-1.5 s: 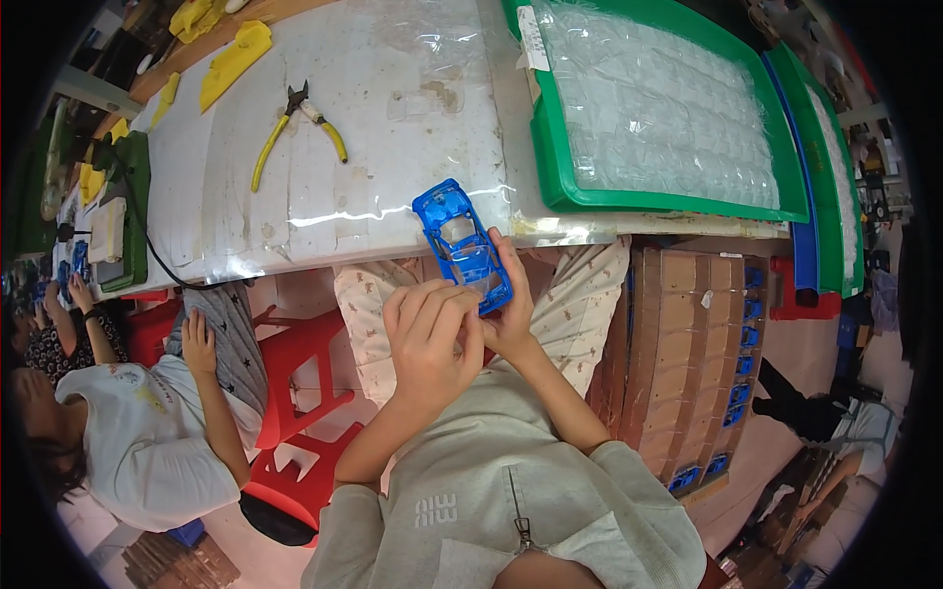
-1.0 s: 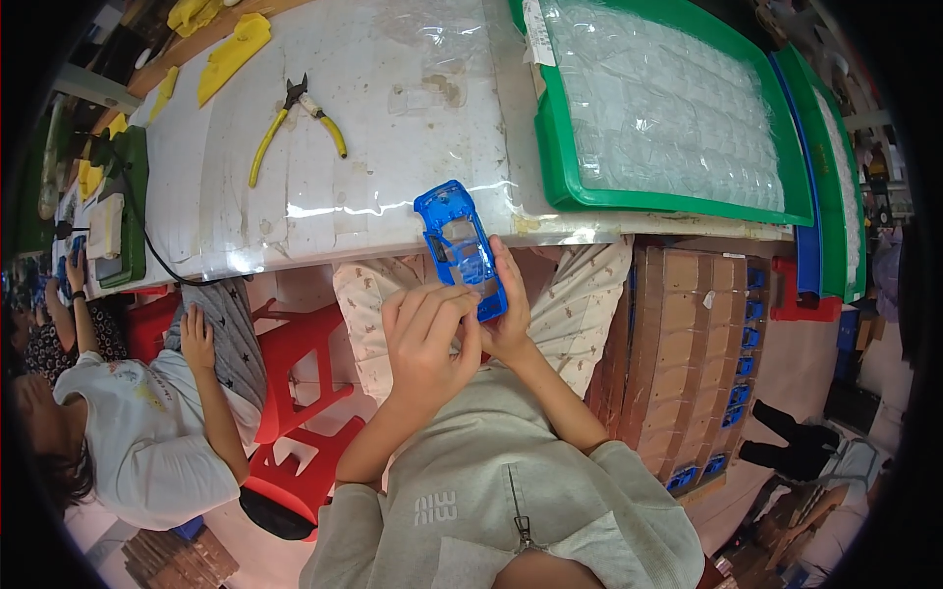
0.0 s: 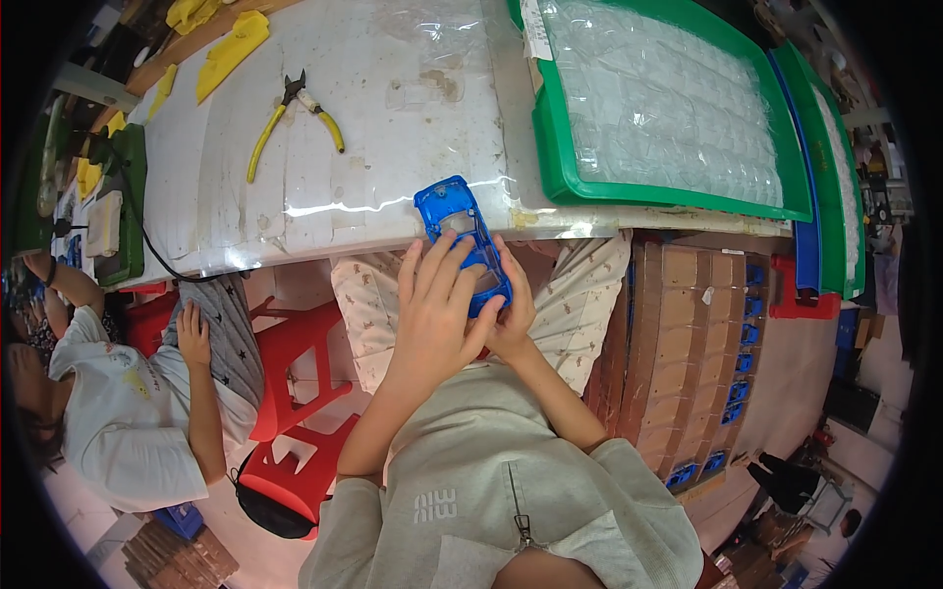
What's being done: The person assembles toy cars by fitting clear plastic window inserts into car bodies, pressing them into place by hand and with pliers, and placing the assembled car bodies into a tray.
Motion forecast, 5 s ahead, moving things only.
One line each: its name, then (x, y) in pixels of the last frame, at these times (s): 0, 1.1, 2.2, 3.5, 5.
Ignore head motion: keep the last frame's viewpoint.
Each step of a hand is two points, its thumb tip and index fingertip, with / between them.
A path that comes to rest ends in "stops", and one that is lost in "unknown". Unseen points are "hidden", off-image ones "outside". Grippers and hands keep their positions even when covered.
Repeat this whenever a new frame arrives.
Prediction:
blue toy car body: (463, 243) (435, 294) (447, 291) (449, 297) (447, 286)
clear plastic window insert: (467, 255) (436, 294) (449, 291) (451, 295) (451, 286)
left hand: (487, 296)/(475, 265) (426, 278)/(420, 269) (439, 283)/(436, 271) (441, 284)/(435, 276) (436, 276)/(435, 265)
right hand: (462, 296)/(501, 253) (453, 294)/(450, 280) (462, 281)/(453, 267) (464, 286)/(459, 270) (464, 304)/(456, 278)

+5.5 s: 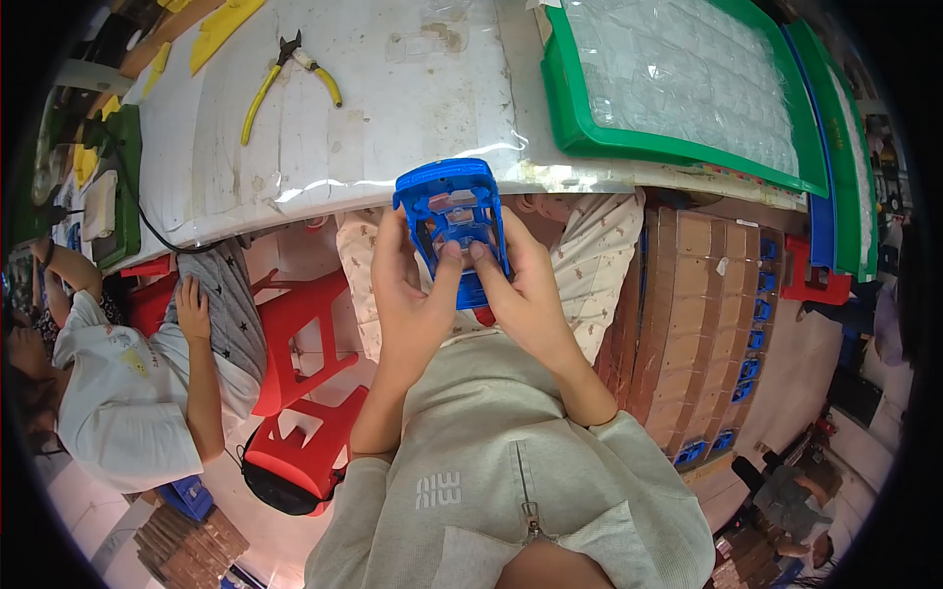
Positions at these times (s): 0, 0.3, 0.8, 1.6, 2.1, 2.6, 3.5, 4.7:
blue toy car body: (454, 228) (458, 224) (468, 224) (406, 201) (344, 245) (360, 244) (460, 192) (476, 218)
clear plastic window insert: (458, 228) (462, 224) (469, 224) (407, 210) (341, 242) (363, 244) (478, 211) (478, 245)
left hand: (454, 239)/(432, 198) (472, 245)/(459, 214) (472, 261)/(456, 216) (456, 241)/(379, 168) (277, 274)/(318, 179) (287, 263)/(332, 178) (450, 301)/(429, 258) (488, 317)/(471, 312)
right hand: (473, 246)/(464, 220) (474, 246)/(463, 219) (477, 247)/(470, 222) (427, 232)/(452, 173) (458, 364)/(439, 262) (528, 378)/(472, 325) (569, 247)/(461, 187) (569, 279)/(483, 186)

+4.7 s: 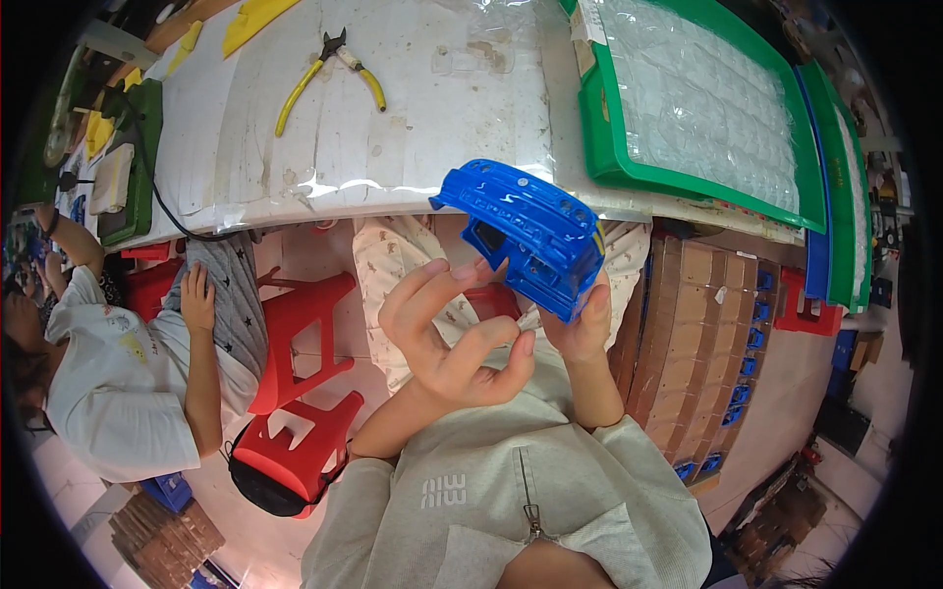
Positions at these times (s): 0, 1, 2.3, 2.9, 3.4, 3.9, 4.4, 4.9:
blue toy car body: (528, 236) (551, 248) (452, 137) (439, 97) (453, 131) (462, 137) (457, 135) (306, 119)
clear plastic window insert: (528, 261) hidden (450, 139) (438, 97) (453, 137) (464, 147) (465, 148) (320, 139)
yellow-handled pliers: (332, 71) (332, 71) (334, 72) (492, 98) (611, 164) (515, 116) (506, 117) (545, 110)
left hand: (522, 328)/(509, 322) (547, 314)/(546, 280) (295, 97)/(279, 95) (388, 162)/(392, 159) (464, 199)/(445, 159) (467, 209)/(451, 168) (467, 208)/(451, 166) (337, 188)/(317, 166)
right hand: (610, 296)/(526, 206) (616, 291)/(530, 212) (479, 150)/(502, 177) (521, 147)/(463, 92) (605, 156)/(584, 150) (485, 116)/(483, 120) (472, 115)/(474, 124) (538, 94)/(498, 102)

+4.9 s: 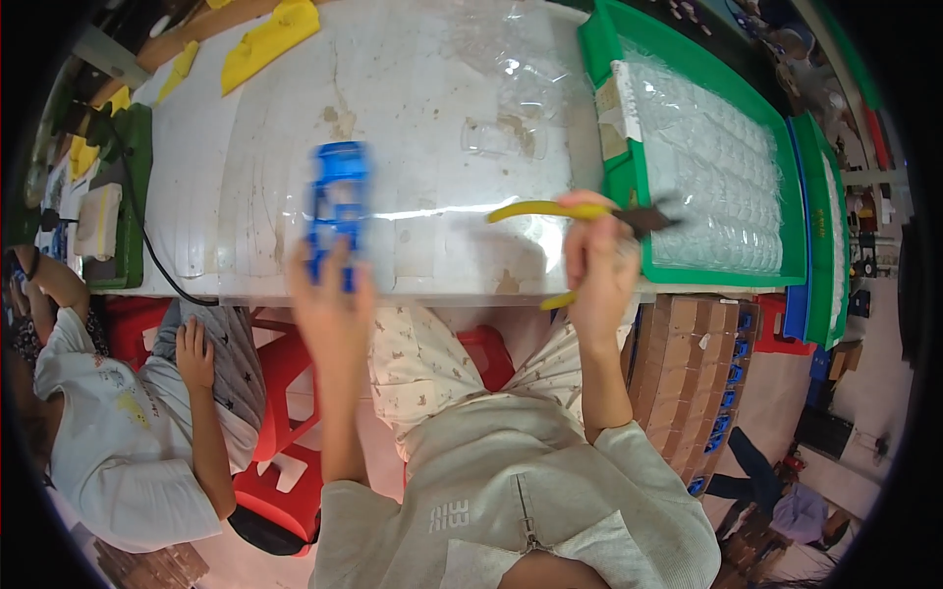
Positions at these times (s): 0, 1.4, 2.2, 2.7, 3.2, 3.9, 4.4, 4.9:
blue toy car body: (337, 214) (100, 339) (100, 339) (100, 339) (100, 339) (100, 339) hidden hidden
yellow-handled pliers: (597, 236) (314, 162) stops
blue toy car body: hidden (661, 490) (739, 402) (638, 369) (629, 377) (623, 365) (550, 287) (511, 282)
clear plastic window insert: (502, 138) (505, 199) (516, 252) (523, 318) (541, 355) (547, 360) (495, 347) (529, 317)
left hand: (355, 267)/(332, 242) (486, 242)/(494, 211) (531, 321)/(528, 265) (499, 343)/(528, 320) (508, 399)/(543, 379) (516, 402)/(552, 395) (471, 371)/(504, 358) (509, 374)/(534, 354)
right hand: (587, 211)/(541, 207) (663, 483)/(664, 493) (741, 403)/(747, 410) (668, 382)/(666, 315) (667, 371)/(629, 319) (661, 359)/(627, 311) (515, 315)/(591, 277) (481, 340)/(554, 288)

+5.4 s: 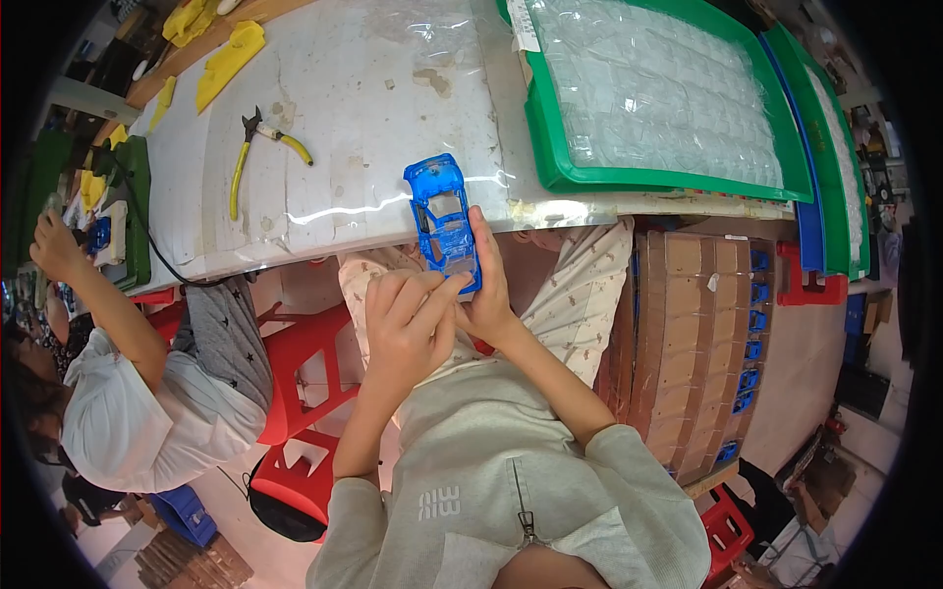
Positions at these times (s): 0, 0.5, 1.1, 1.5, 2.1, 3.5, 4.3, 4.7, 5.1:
blue toy car body: (443, 224) (443, 223) (442, 224) (442, 226) (446, 231) (476, 264) (459, 264) (449, 266) (430, 268)
clear plastic window insert: (451, 247) (446, 235) (448, 234) (449, 234) (453, 239) (475, 259) (461, 255) (452, 258) hidden
left hand: (445, 300)/(460, 275) (439, 289)/(452, 263) (449, 289)/(464, 262) (441, 292)/(456, 258) (429, 214)/(397, 186) (467, 245)/(458, 235) (465, 265)/(453, 239) (468, 267)/(456, 244) (404, 262)/(370, 224)
right hand: (432, 285)/(480, 226) (435, 282)/(480, 228) (437, 283)/(481, 229) (440, 280)/(481, 233) (443, 279)/(484, 235) (482, 245)/(491, 248) (477, 271)/(471, 248) (473, 272)/(467, 252) (459, 322)/(476, 269)

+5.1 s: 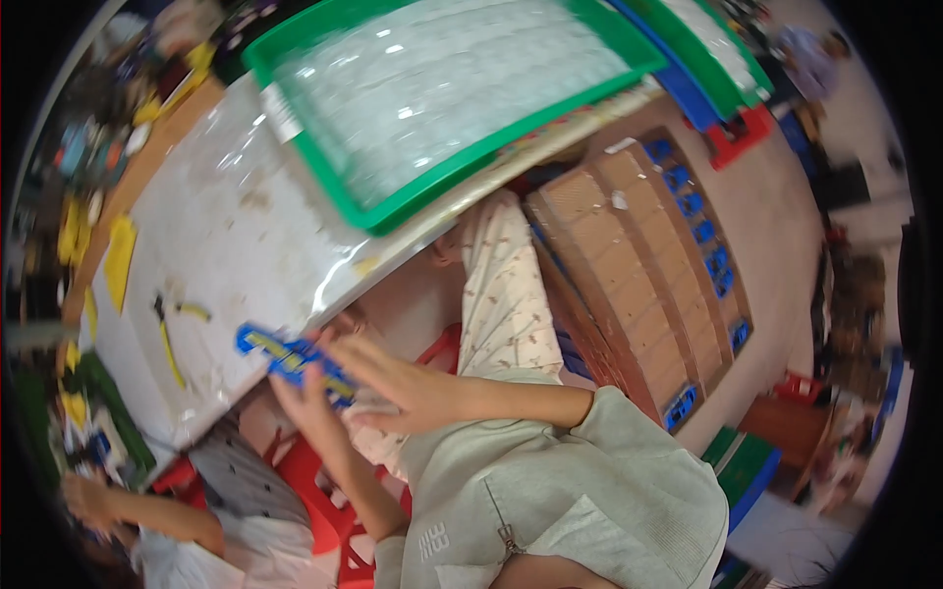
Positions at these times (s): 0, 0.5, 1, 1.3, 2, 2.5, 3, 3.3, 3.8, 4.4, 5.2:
blue toy car body: (298, 364) (130, 375) (93, 441) stops
blue toy car body: (679, 408) (679, 408) (681, 405) (703, 397) (409, 341) (396, 333) (304, 330) (279, 298) (294, 290) (313, 286) (314, 290)
clear plastic window insert: hidden hidden (240, 169) (228, 192) (269, 291) (388, 346) (357, 354) (283, 328) (251, 294) (323, 346) (342, 306)
left hand: (308, 357)/(274, 339) (142, 371)/(137, 391) (247, 188)/(230, 164) (233, 200)/(220, 189) (293, 336)/(266, 317) (394, 395)/(398, 375) (378, 405)/(374, 376) (304, 372)/(300, 347) (293, 298)/(263, 285) (350, 372)/(347, 360) (361, 355)/(360, 340)
right hand: (366, 385)/(349, 338) (688, 359)/(702, 355) (682, 387)/(687, 392) (706, 374)/(714, 380) (462, 318)/(466, 304) (466, 311)/(470, 295) (398, 314)/(429, 223) (322, 309)/(311, 228) (337, 304)/(356, 264) (348, 327)/(364, 264) (349, 333)/(358, 267)

